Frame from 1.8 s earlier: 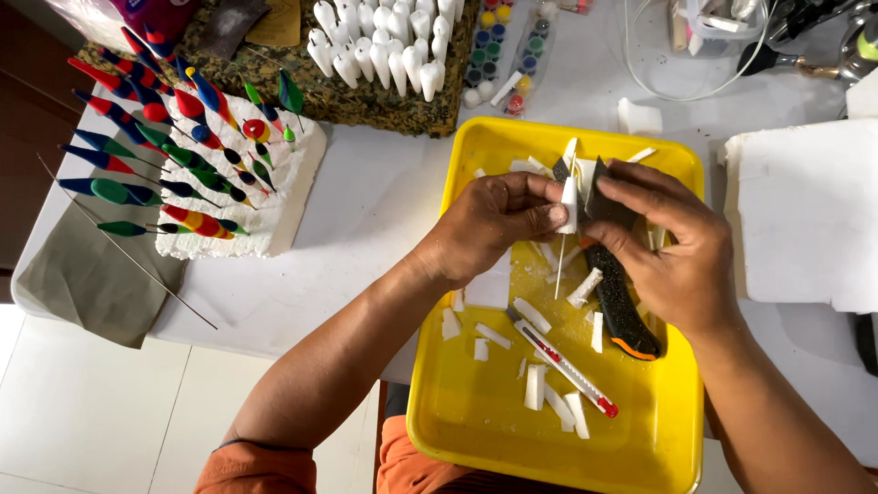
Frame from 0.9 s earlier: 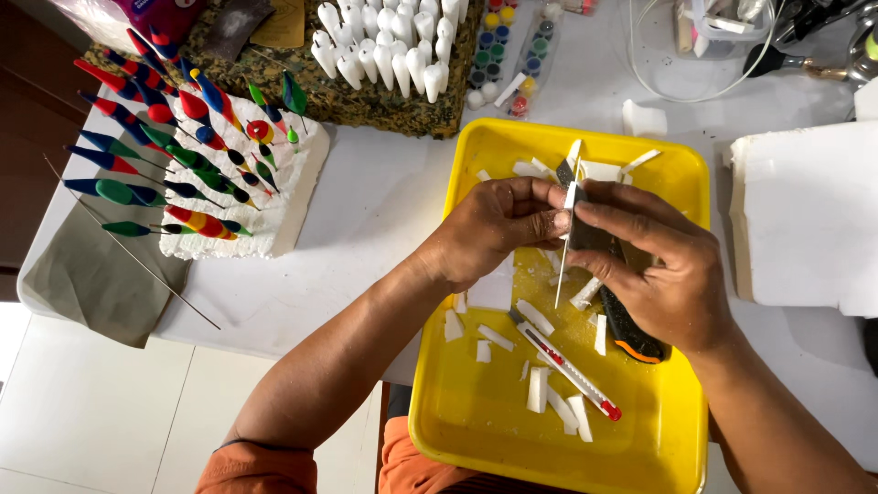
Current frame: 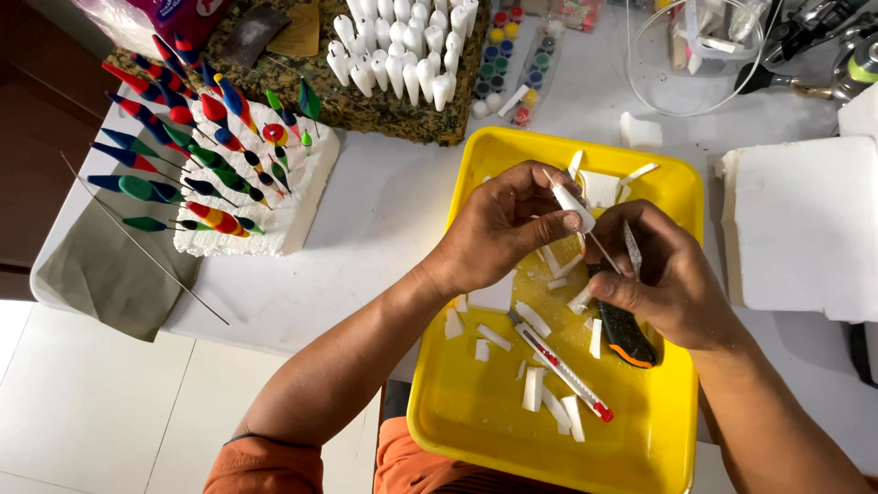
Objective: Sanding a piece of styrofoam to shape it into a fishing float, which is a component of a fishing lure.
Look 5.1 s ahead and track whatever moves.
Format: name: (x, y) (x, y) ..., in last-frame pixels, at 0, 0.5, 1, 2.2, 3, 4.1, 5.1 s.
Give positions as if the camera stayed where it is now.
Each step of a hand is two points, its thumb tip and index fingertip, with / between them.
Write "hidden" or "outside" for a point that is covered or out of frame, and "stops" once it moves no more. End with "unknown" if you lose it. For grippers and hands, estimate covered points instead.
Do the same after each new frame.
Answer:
white styrofoam cone on a thin stick: (573, 207) (578, 213) (597, 241) (607, 217) (588, 217) (601, 226) (590, 223)
dark gray sandpaper piece: (632, 250) (622, 255) (625, 252) (635, 257) (634, 256) (669, 265) (645, 222)
left hand: (573, 223)/(566, 196) (586, 231)/(575, 201) (606, 259)/(605, 241) (603, 224)/(607, 201) (553, 168)/(551, 153) (589, 237)/(605, 208) (576, 235)/(593, 206)
right hand: (590, 283)/(609, 254) (597, 253)/(611, 257) (590, 242)/(596, 234) (605, 251)/(602, 249) (608, 242)/(621, 248) (616, 265)/(638, 226) (631, 249)/(661, 158)

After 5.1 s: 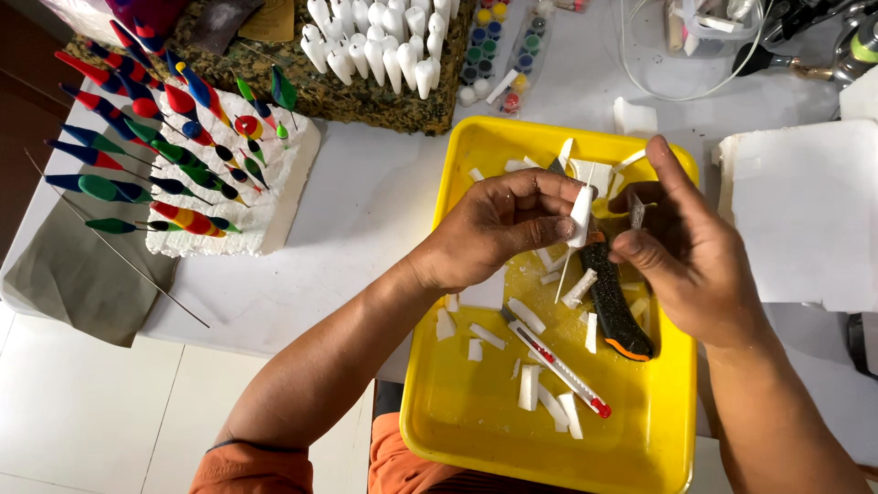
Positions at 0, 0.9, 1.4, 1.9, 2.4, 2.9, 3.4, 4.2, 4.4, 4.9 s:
white styrofoam cone on a thin stick: (580, 217) (572, 209) (567, 213) (569, 213) (568, 208) (569, 212) (567, 214) (569, 216) (569, 212) (561, 203)
dark gray sandpaper piece: (638, 214) (610, 224) (599, 219) (639, 190) (606, 214) (635, 196) (604, 218) (611, 211) (641, 199) (639, 236)
left hand: (566, 229)/(583, 199) (560, 221)/(572, 194) (558, 218)/(571, 194) (557, 221)/(572, 200) (553, 215)/(567, 177) (555, 220)/(567, 196) (559, 219)/(571, 200) (560, 227)/(571, 202) (559, 225)/(568, 197) (549, 199)/(568, 184)
right hand: (624, 243)/(655, 146) (586, 254)/(599, 222) (579, 240)/(571, 220) (617, 208)/(616, 182) (587, 243)/(592, 212) (616, 213)/(627, 183) (583, 240)/(577, 225) (583, 238)/(586, 221) (609, 218)/(624, 193) (659, 269)/(619, 185)

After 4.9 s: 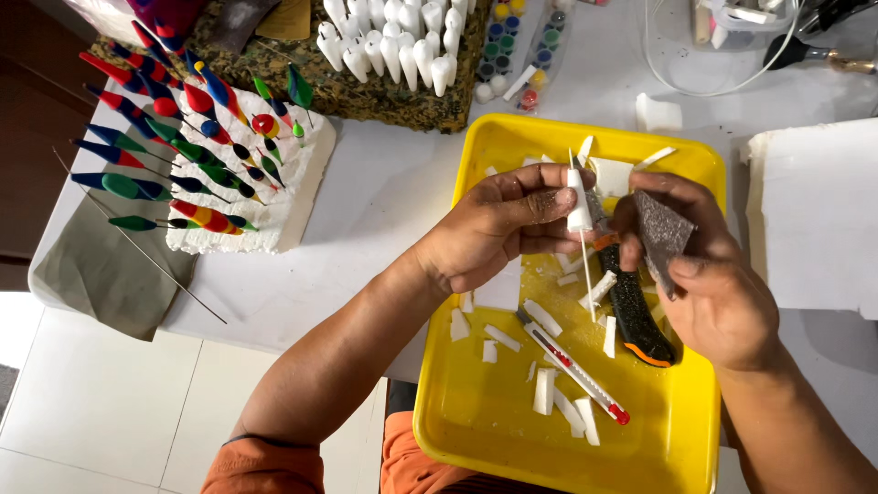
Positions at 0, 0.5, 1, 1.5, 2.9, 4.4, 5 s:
white styrofoam cone on a thin stick: (579, 202) (597, 199) (617, 188) (601, 203) (597, 211) stops
dark gray sandpaper piece: (661, 236) (681, 241) (692, 238) (676, 243) (650, 207) (643, 211) (626, 229)
left hand: (567, 198)/(587, 182) (572, 198)/(584, 192) (589, 230)/(602, 187) (585, 221)/(603, 202) (581, 226)/(592, 206) (579, 228)/(591, 207) (580, 217)/(596, 202)
right hand: (682, 270)/(640, 183) (632, 259)/(626, 214) (645, 250)/(644, 217) (618, 262)/(628, 232) (615, 235)/(643, 195) (606, 241)/(630, 208) (594, 254)/(608, 229)

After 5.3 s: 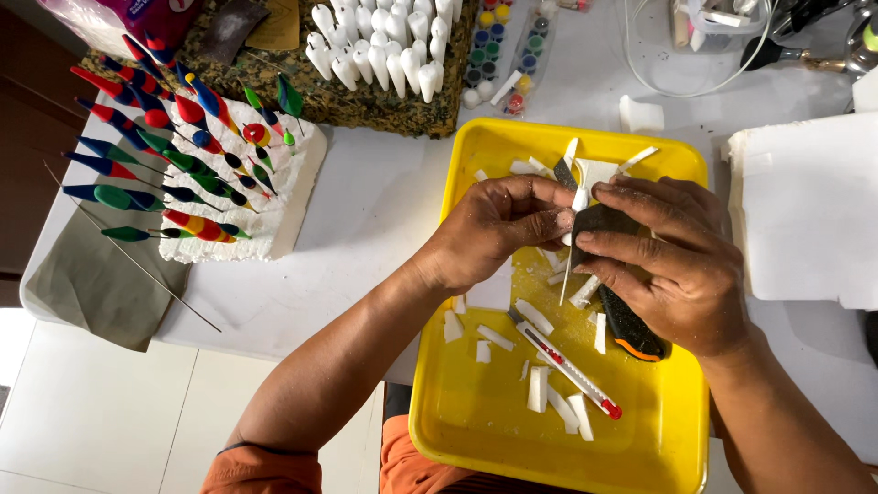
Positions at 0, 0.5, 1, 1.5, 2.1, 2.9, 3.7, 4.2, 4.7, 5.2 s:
dark gray sandpaper piece: (604, 235) (627, 210) (611, 222) (629, 208) (650, 184) (643, 192) (608, 220) (616, 204) (608, 217) (628, 194)
right hand: (576, 253)/(584, 240) (596, 226)/(617, 199) (590, 248)/(591, 218) (600, 232)/(618, 202) (622, 212)/(627, 185) (621, 213)/(629, 193) (587, 241)/(586, 226) (600, 226)/(602, 203) (587, 240)/(591, 224) (616, 208)/(614, 190)

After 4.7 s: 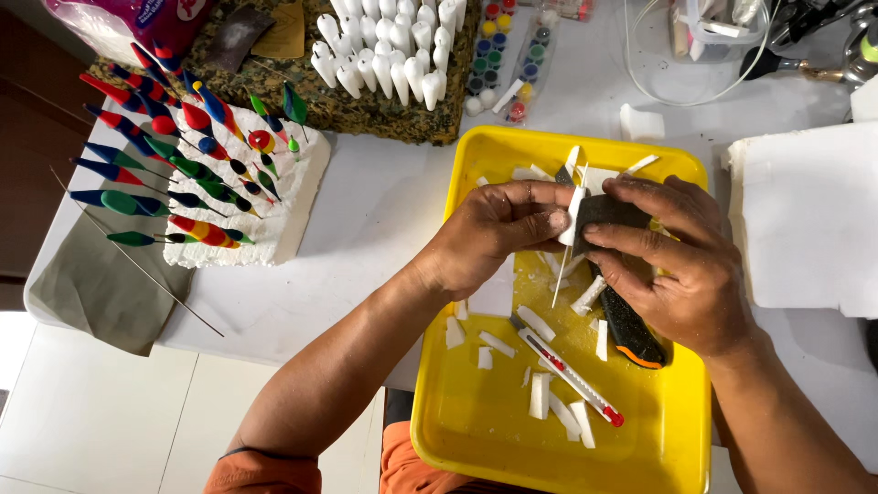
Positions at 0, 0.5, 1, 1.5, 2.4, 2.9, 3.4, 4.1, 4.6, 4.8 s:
dark gray sandpaper piece: (609, 224) (629, 202) (625, 211) (603, 225) (607, 224) (620, 210) (629, 205) (629, 200) (599, 226) (631, 195)
right hand: (589, 247)/(593, 231) (617, 216)/(615, 198) (602, 236)/(613, 213) (585, 248)/(585, 230) (588, 245)/(591, 229) (605, 238)/(607, 212) (609, 231)/(617, 204) (618, 222)/(618, 202) (581, 257)/(584, 237) (615, 219)/(619, 195)

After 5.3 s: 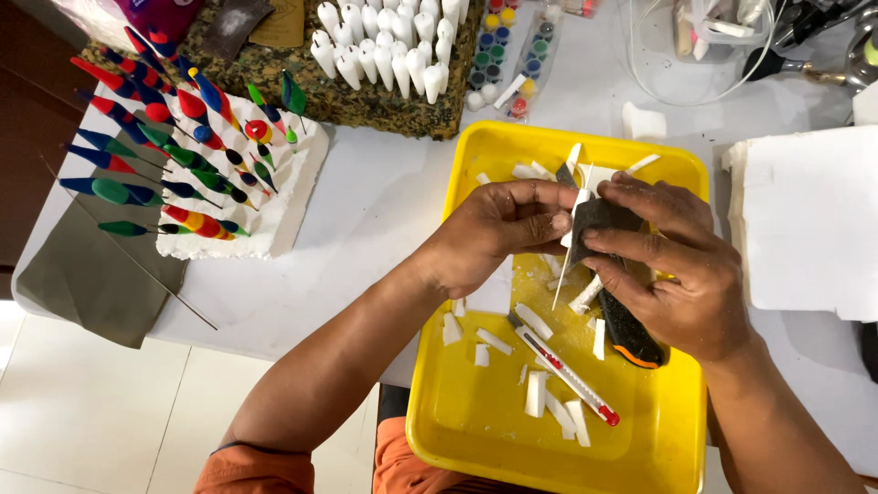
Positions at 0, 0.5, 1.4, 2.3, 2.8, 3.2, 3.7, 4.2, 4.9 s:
dark gray sandpaper piece: (604, 228) (605, 222) (628, 200) (623, 206) (614, 212) (617, 204) (622, 205) (593, 229) (609, 214)
right hand: (587, 254)/(591, 239) (587, 245)/(591, 232) (615, 225)/(617, 200) (599, 237)/(616, 209) (588, 242)/(604, 218) (605, 235)/(608, 206) (601, 236)/(614, 208) (576, 260)/(581, 235) (590, 246)/(601, 220)

